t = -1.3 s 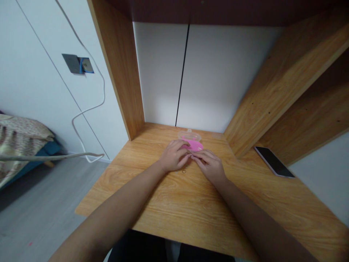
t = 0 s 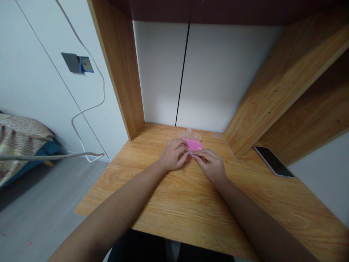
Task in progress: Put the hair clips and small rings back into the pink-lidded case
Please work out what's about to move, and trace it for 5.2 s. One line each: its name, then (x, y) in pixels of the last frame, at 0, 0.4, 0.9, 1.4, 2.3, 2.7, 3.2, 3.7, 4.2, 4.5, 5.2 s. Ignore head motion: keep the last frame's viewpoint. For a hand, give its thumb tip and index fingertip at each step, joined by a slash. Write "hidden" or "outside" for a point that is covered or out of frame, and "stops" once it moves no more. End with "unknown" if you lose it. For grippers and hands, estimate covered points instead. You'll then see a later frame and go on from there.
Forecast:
small pale hair clip: (190, 153) (186, 148) (185, 149) (190, 154) (190, 155) (192, 155) (191, 155) (190, 155) (192, 153) (192, 153) (181, 143)
left hand: (188, 155)/(188, 153) (185, 149)/(185, 149) (185, 149)/(185, 149) (189, 155)/(190, 155) (190, 156)/(191, 156) (190, 156)/(191, 156) (191, 157)/(192, 156) (190, 157)/(191, 157) (190, 156)/(193, 149) (191, 156)/(193, 152) (180, 145)/(179, 144)
right hand: (195, 156)/(192, 154) (200, 153)/(198, 151) (199, 154)/(197, 151) (194, 158)/(191, 154) (194, 157)/(192, 155) (194, 157)/(191, 155) (195, 158)/(190, 155) (194, 159)/(190, 156) (195, 157)/(192, 154) (195, 156)/(192, 153) (198, 155)/(194, 151)

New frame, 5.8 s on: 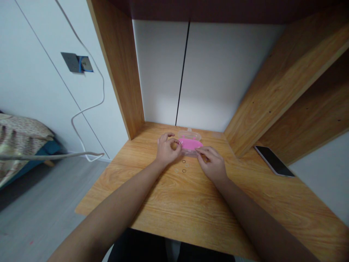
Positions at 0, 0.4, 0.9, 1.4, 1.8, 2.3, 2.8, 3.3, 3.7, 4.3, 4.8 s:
small dark ring: (184, 171) (184, 171) (184, 171) (184, 171) (183, 169) (183, 171) (191, 156) (190, 156) (190, 154) (176, 142) (177, 142)
small dark ring: (184, 162) (184, 162) (184, 162) (184, 162) (184, 162) (184, 162) (184, 162) (184, 162) (184, 162) (184, 162) (179, 170)
left hand: (180, 144)/(179, 144) (178, 145)/(180, 142) (180, 150)/(184, 146) (180, 151)/(185, 150) (180, 151)/(185, 150) (180, 151)/(185, 150) (189, 160)/(190, 156) (188, 158)/(190, 155) (188, 158)/(191, 156) (175, 145)/(176, 149) (177, 145)/(179, 147)
right hand: (199, 154)/(195, 150) (201, 155)/(195, 150) (193, 162)/(187, 159) (184, 171)/(182, 162) (185, 172)/(183, 169) (186, 171)/(185, 171) (193, 159)/(192, 158) (193, 159)/(189, 154) (193, 159)/(189, 154) (176, 187)/(168, 174) (185, 174)/(180, 173)

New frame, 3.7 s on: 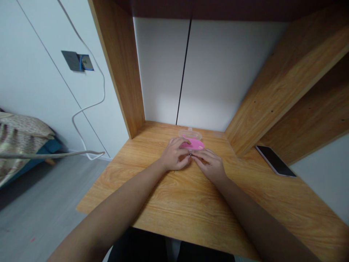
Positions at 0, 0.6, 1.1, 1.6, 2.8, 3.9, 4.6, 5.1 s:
small dark ring: (191, 154) (177, 141) (178, 142) (181, 143) (182, 142) (180, 140) (188, 147) (187, 146)
small dark ring: (185, 161) (185, 161) (180, 169) (181, 168) (187, 162) (194, 153) (196, 150) (201, 149)
left hand: (189, 157)/(191, 155) (176, 145)/(177, 148) (178, 144)/(180, 146) (179, 145)/(182, 146) (181, 144)/(183, 142) (180, 143)/(181, 144) (188, 149)/(188, 148) (186, 147)/(187, 147)
right hand: (194, 158)/(190, 154) (177, 186)/(169, 173) (186, 173)/(181, 172) (186, 171)/(181, 170) (190, 162)/(185, 162) (197, 156)/(191, 153) (198, 150)/(200, 149) (202, 148)/(204, 147)

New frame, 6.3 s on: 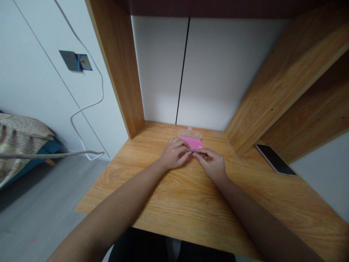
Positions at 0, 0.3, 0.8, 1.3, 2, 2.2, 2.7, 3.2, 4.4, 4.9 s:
clear plastic case with pink lid: (191, 142) (191, 142) (191, 142) (191, 142) (191, 142) (191, 142) (191, 142) (191, 143) (195, 148) (195, 148)
small dark ring: (191, 152) (193, 153) (194, 153) (193, 153) (192, 153) (192, 153) (192, 152) (202, 145) (202, 147) (197, 145)
small dark ring: (193, 153) (194, 153) (195, 153) (195, 153) (193, 154) (193, 153) (192, 153) (202, 145) (202, 147) (197, 145)
left hand: (191, 154)/(192, 153) (191, 155)/(193, 154) (192, 156)/(192, 153) (193, 156)/(192, 153) (191, 155)/(192, 153) (191, 154)/(192, 153) (191, 154)/(192, 154) (189, 151)/(189, 141) (192, 158)/(191, 147) (192, 158)/(192, 147)
right hand: (195, 154)/(195, 152) (195, 154)/(192, 153) (196, 154)/(194, 152) (196, 155)/(194, 152) (195, 156)/(191, 151) (194, 156)/(191, 151) (194, 157)/(191, 152) (204, 147)/(204, 145) stops

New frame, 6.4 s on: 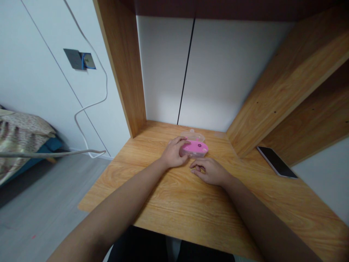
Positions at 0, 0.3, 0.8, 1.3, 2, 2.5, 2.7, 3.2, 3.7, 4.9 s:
small greenish hair clip: (193, 170) (193, 170) (193, 170) (193, 167) (194, 158) (194, 155) (194, 155) (194, 155) (194, 154) (188, 146)
left hand: (189, 156)/(191, 143) (186, 155)/(191, 143) (184, 155)/(191, 143) (184, 154)/(191, 143) (194, 161)/(194, 159) (192, 158)/(194, 155) (192, 158)/(194, 155) (193, 157)/(194, 156) (192, 156)/(193, 154) (187, 146)/(187, 147)
right hand: (194, 171)/(191, 170) (196, 172)/(191, 168) (195, 170)/(193, 171) (194, 168)/(193, 169) (197, 159)/(196, 159) (196, 160)/(194, 154) (196, 160)/(194, 154) (197, 159)/(194, 156) (197, 158)/(196, 156) (202, 154)/(202, 152)

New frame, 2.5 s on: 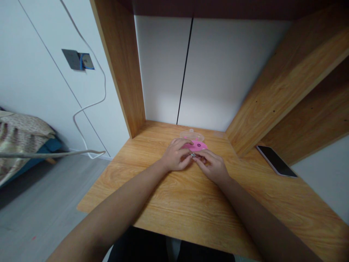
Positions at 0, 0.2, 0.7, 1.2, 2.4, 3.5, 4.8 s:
small greenish hair clip: (193, 155) (193, 155) (193, 155) (193, 154) (188, 146) (194, 153) (195, 155)
left hand: (192, 157)/(193, 155) (192, 157)/(193, 155) (192, 157)/(193, 156) (192, 155)/(192, 154) (187, 146)/(186, 147) (192, 155)/(193, 153) (194, 157)/(194, 155)
right hand: (195, 160)/(193, 154) (195, 159)/(193, 154) (196, 159)/(193, 156) (197, 158)/(195, 156) (202, 154)/(201, 152) (198, 157)/(195, 155) (198, 158)/(195, 156)

